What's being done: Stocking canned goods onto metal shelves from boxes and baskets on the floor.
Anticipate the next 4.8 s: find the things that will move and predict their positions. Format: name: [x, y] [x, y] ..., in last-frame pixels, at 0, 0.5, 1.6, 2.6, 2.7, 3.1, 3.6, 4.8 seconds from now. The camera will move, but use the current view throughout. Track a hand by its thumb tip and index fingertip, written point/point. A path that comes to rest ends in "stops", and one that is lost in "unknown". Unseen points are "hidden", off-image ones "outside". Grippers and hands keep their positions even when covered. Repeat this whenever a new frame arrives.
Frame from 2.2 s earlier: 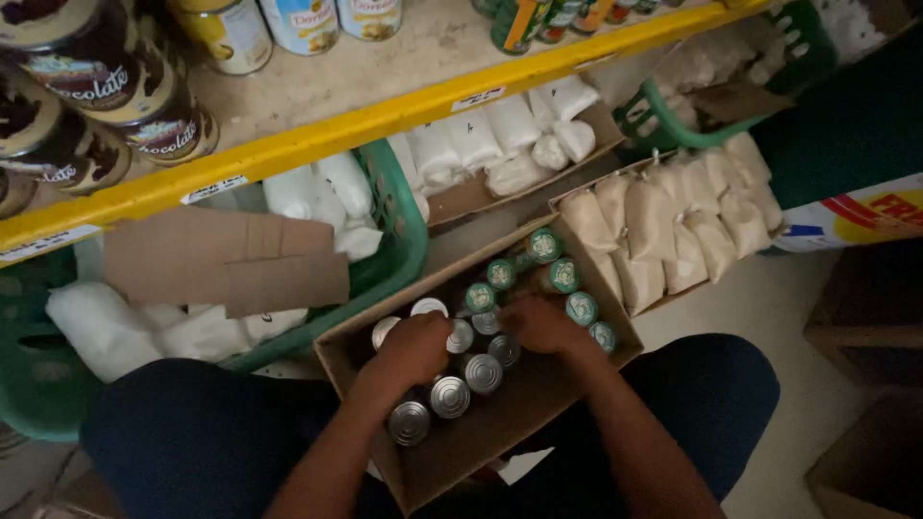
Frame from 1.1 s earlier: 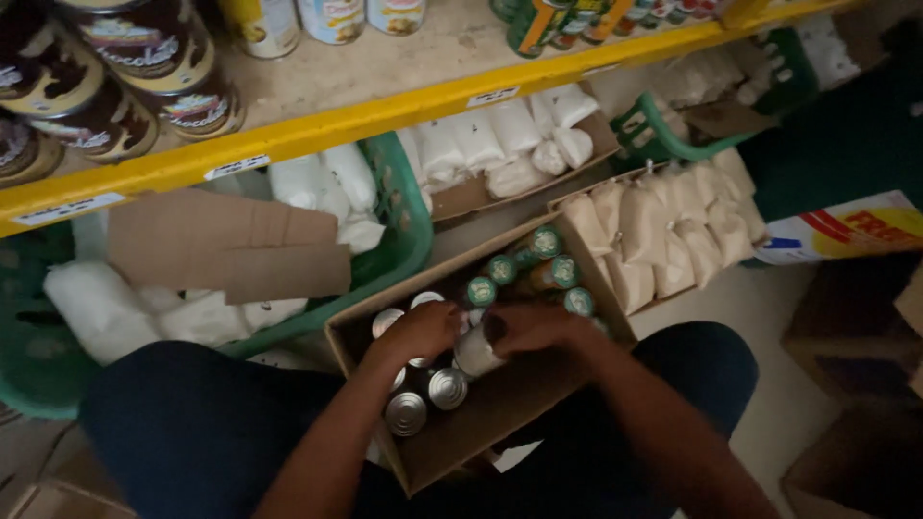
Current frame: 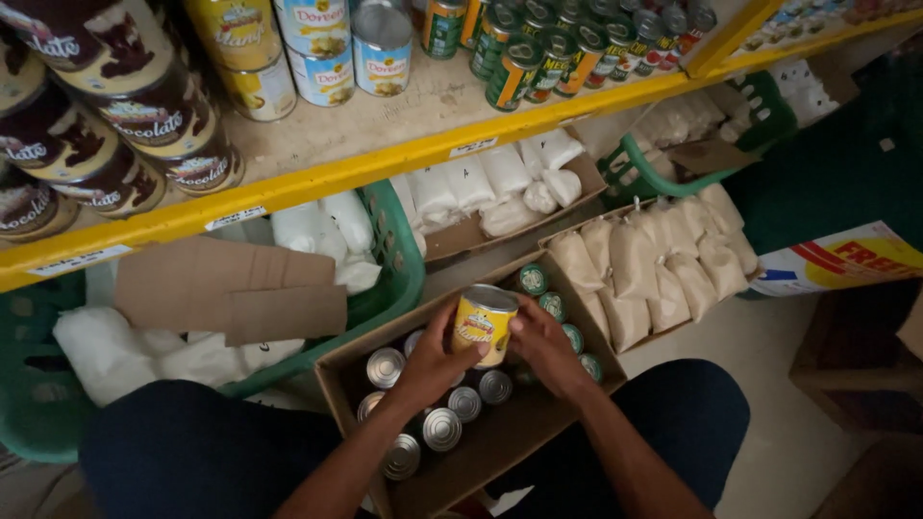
yellow-label can: [483, 326] [463, 247] [254, 127] [284, 135] stops
brown chocolate can: [480, 357] [480, 357] [480, 357] [480, 357] [480, 357] [480, 357] [480, 357] [509, 365]
left hand: [485, 345]/[469, 299] [474, 272]/[433, 228] [300, 201]/[240, 153] [321, 204]/[266, 156] [333, 204]/[285, 150] [494, 328]/[503, 315] [470, 373]/[473, 365] [503, 391]/[507, 350]
right hand: [514, 322]/[501, 298] [458, 267]/[473, 226] [269, 164]/[298, 93] [358, 191]/[354, 163] [415, 199]/[414, 167] [500, 337]/[501, 335] [492, 375]/[495, 369] [528, 365]/[526, 370]

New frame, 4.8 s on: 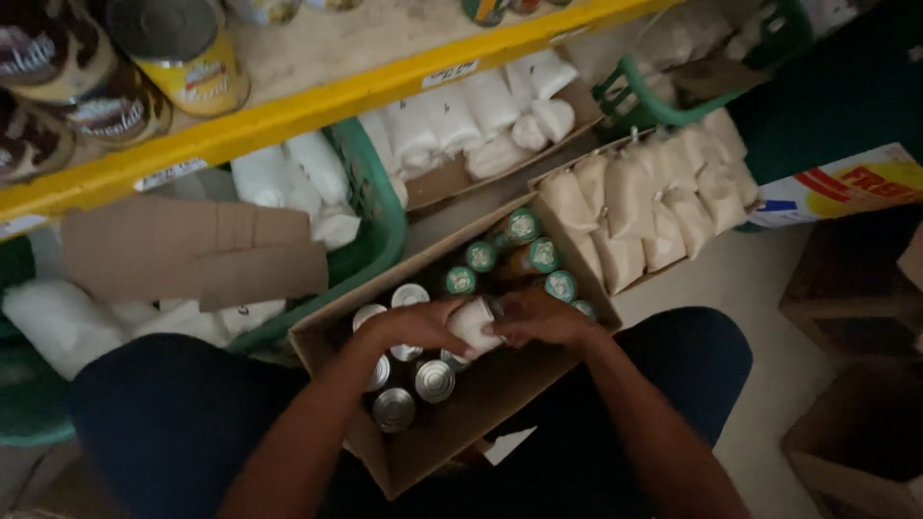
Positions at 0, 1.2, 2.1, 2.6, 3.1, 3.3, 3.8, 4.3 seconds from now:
brown chocolate can: [475, 326] [435, 277] [251, 205] [227, 213] [228, 214] [188, 229] outside hidden
left hand: [469, 353]/[476, 308] [392, 263]/[433, 257] [280, 257]/[205, 184] [183, 263]/[156, 187] [209, 255]/[145, 190] [195, 283]/[71, 220] unknown
right hand: [491, 328]/[493, 331] [474, 267]/[460, 242] [264, 237]/[244, 173] [231, 283]/[216, 170] [222, 277]/[211, 176] [206, 285]/[173, 192] unknown

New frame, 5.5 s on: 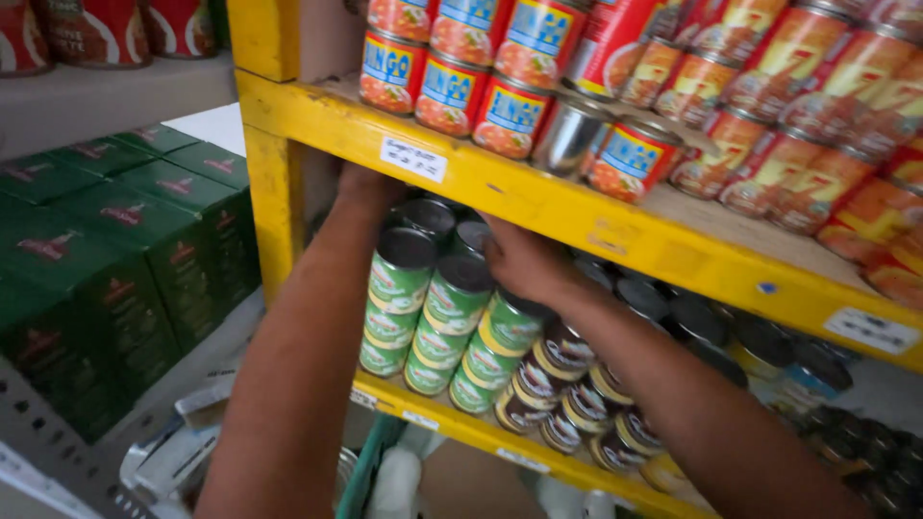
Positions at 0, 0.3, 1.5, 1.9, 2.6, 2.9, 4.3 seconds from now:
left hand: [418, 153]/[410, 132] [417, 151]/[408, 119] [477, 212]/[471, 196] [548, 225]/[549, 206] [569, 243]/[565, 212] [583, 237]/[576, 209] outside
right hand: [487, 243]/[472, 194] [505, 260]/[492, 216] [560, 255]/[564, 227] [583, 241]/[585, 214] [596, 264]/[598, 232] [639, 315]/[631, 280] outside

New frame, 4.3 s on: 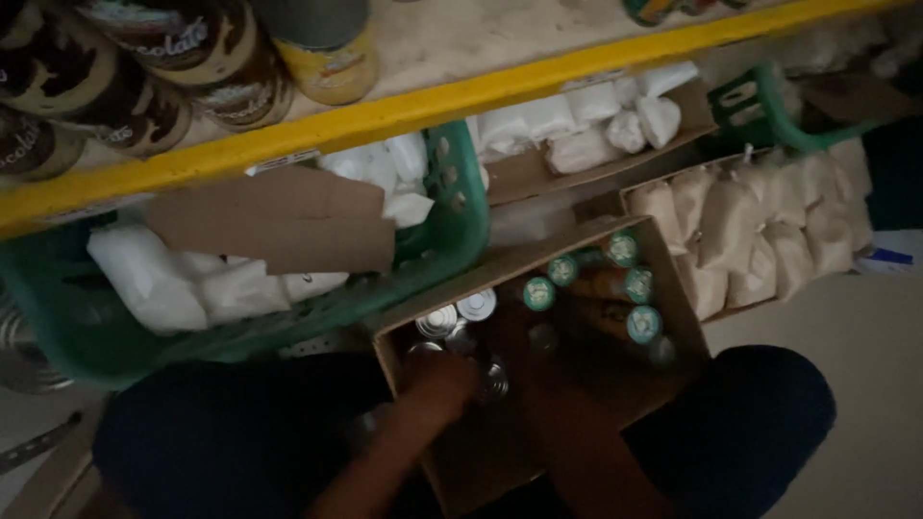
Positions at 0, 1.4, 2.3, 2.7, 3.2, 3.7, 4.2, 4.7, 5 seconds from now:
yellow-label can: [463, 337] [520, 311] [492, 283] [440, 107] outside outside stops
left hand: [467, 383]/[464, 379] [526, 355]/[504, 288] [454, 270]/[498, 275] [398, 151]/[410, 114] [369, 112]/[309, 55] [395, 156]/[373, 105] [468, 365]/[472, 355] [461, 359]/[458, 351] [448, 358]/[447, 349]
right hand: [485, 336]/[479, 323] [547, 296]/[535, 286] [540, 296]/[523, 246] [434, 152]/[485, 54] [300, 26]/outside [445, 112]/[456, 72] [504, 361]/[495, 357] [490, 357]/[478, 341] [487, 365]/[472, 340]

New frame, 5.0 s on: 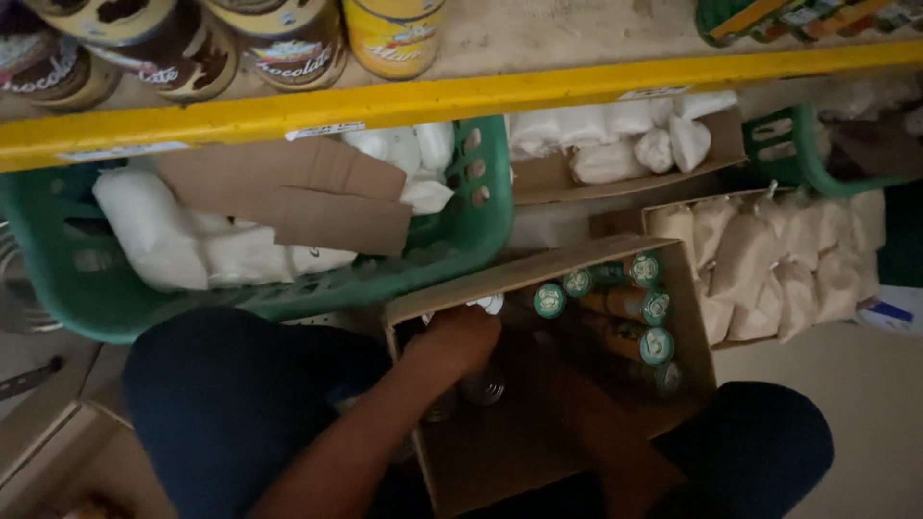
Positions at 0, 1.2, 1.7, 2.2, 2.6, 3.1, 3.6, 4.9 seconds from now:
yellow-label can: hidden [557, 245] [558, 246] [537, 160] outside outside outside outside
left hand: [450, 332]/[449, 323] [541, 292]/[534, 212] [548, 276]/[545, 241] [527, 208]/[490, 138] outside outside [488, 61]/[487, 62] [501, 346]/[495, 338]
right hand: [488, 344]/[475, 318] [562, 267]/[574, 207] [574, 266]/[579, 208] [528, 203]/[584, 121] outside outside [522, 16]/outside [516, 320]/[513, 318]

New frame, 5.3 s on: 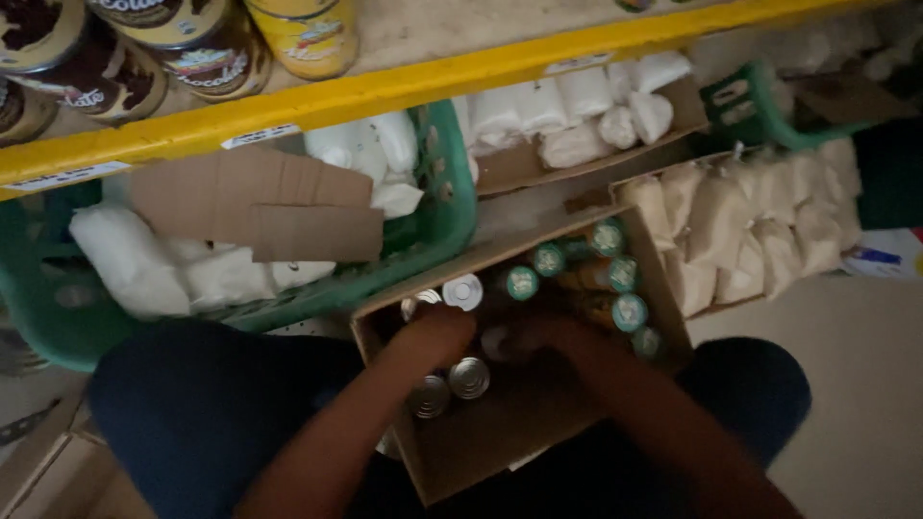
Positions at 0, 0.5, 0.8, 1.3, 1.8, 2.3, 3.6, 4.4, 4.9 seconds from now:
brown chocolate can: [499, 343] [521, 321] [487, 301] [483, 305] [390, 258] hidden outside hidden hidden
left hand: [458, 359]/[455, 343] [517, 355]/[505, 285] [492, 285]/[499, 273] [497, 294]/[500, 265] [416, 255]/[396, 195] unknown
right hand: [498, 331]/[496, 326] [531, 282]/[522, 299] [534, 254]/[516, 284] [518, 274]/[506, 280] [429, 272]/[455, 171] outside outside [451, 238]/[446, 248] [454, 307]/[454, 299]

